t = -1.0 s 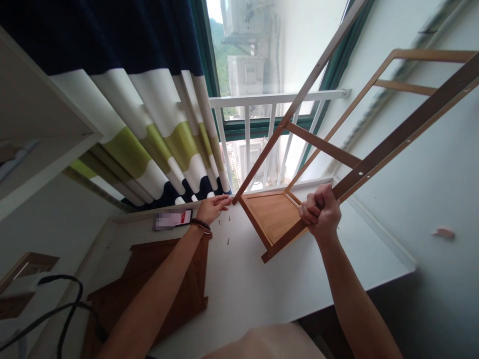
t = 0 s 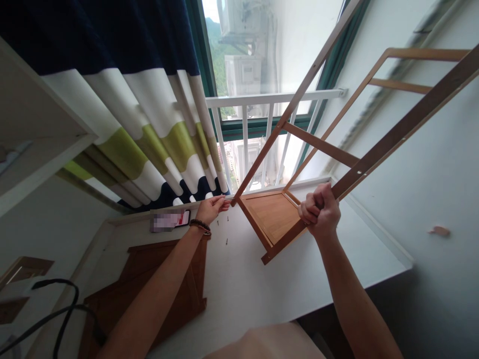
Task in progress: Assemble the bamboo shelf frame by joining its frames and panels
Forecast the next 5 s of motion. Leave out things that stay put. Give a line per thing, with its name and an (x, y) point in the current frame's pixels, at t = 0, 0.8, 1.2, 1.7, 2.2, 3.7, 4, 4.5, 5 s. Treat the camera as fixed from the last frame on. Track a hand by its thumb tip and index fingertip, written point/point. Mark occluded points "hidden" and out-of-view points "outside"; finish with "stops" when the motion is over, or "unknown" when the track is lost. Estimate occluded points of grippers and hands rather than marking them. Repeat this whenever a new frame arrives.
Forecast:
left hand: (226, 198)/(226, 196) (227, 206)/(233, 204) (229, 202)/(232, 197) (229, 199)/(231, 198) (229, 192)/(232, 199) (225, 199)/(229, 208) (223, 205)/(228, 203) stops

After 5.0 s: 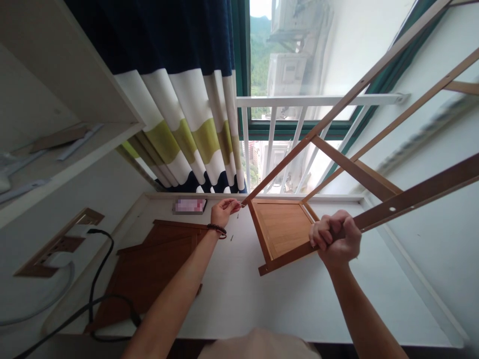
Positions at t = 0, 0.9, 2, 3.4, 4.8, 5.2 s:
bamboo shelf frame: (355, 170) (355, 166) (350, 164) (354, 163) (351, 161) (350, 159)
right hand: (349, 216)/(339, 232) (339, 209)/(341, 227) (336, 206)/(339, 224) (337, 204)/(342, 223) stops

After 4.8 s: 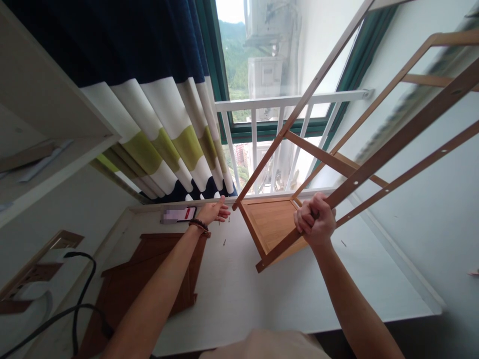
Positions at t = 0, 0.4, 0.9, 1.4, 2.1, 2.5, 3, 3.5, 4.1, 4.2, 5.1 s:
left hand: (229, 200)/(228, 210) (228, 201)/(228, 208) (228, 203)/(228, 209) (230, 203)/(233, 200) (231, 203)/(231, 203) (228, 205)/(230, 204) (232, 202)/(234, 201) (228, 203)/(230, 205) (233, 206)/(234, 207) (233, 206)/(234, 208) (231, 203)/(232, 203)

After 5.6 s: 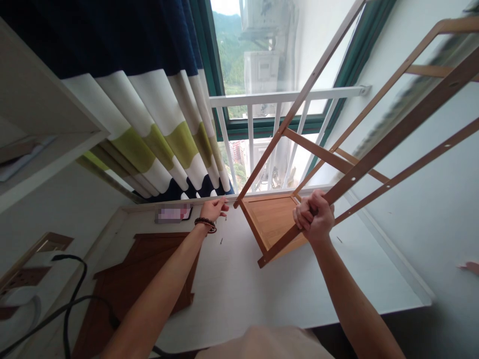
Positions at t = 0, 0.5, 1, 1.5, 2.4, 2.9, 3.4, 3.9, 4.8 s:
bamboo shelf frame: (318, 152) (318, 152) (316, 153) (318, 153) (320, 163) (322, 164) (322, 164) stops
right hand: (314, 194)/(317, 210) (313, 193)/(316, 210) (313, 194)/(316, 210) (314, 197)/(316, 213) (313, 210)/(315, 226) (314, 213)/(315, 228) (313, 210)/(316, 225) (313, 208)/(316, 224) (315, 206)/(317, 220)

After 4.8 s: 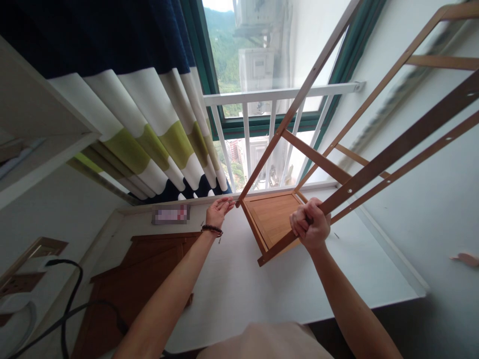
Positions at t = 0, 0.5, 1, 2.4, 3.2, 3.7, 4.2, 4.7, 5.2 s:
bamboo shelf frame: (316, 158) (317, 159) (316, 159) (310, 161) (316, 157) (308, 159) (301, 163) stops
small metal hex key: (232, 202) (230, 202) (232, 204) (233, 206) (232, 204) (234, 208) (236, 211) stops
left hand: (230, 201)/(228, 199) (229, 202)/(228, 203) (229, 200)/(229, 201) (232, 206)/(231, 203) (230, 205)/(231, 204) (232, 204)/(231, 208) (237, 210)/(233, 209) (237, 214)/(236, 212) (238, 213)/(237, 210)
right hand: (310, 203)/(312, 217) (310, 203)/(312, 218) (309, 203)/(313, 219) (305, 204)/(308, 219) (310, 202)/(313, 217) (305, 203)/(308, 216) (299, 206)/(304, 220) stops

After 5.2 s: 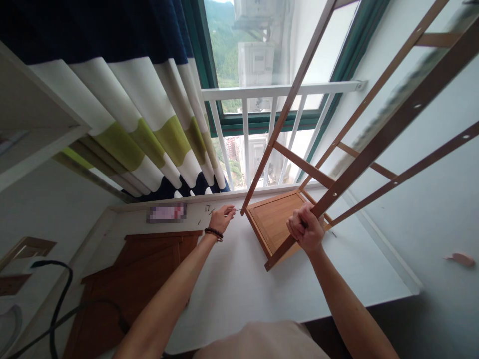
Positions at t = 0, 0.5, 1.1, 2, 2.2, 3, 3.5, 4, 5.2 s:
bamboo shelf frame: (305, 165) (306, 181) (307, 176) (298, 179) (294, 181) (290, 181) (290, 182) (286, 191) (281, 198)
small metal hex key: (236, 210) (239, 214) (238, 212) (239, 219) (239, 222) (241, 226) stops
left hand: (237, 212)/(236, 209) (239, 212)/(237, 213) (235, 215)/(239, 213) (238, 220)/(239, 226) (237, 222)/(238, 225) (240, 225)/(240, 227) (240, 227)/(240, 230) (239, 225)/(240, 231) (236, 227)/(238, 229)
right hand: (306, 208)/(307, 221) (304, 225)/(305, 240) (308, 218)/(309, 231) (302, 221)/(306, 234) (300, 222)/(304, 235) (300, 220)/(303, 232) (301, 218)/(303, 231) (293, 229)/(298, 241) (287, 236)/(291, 248)

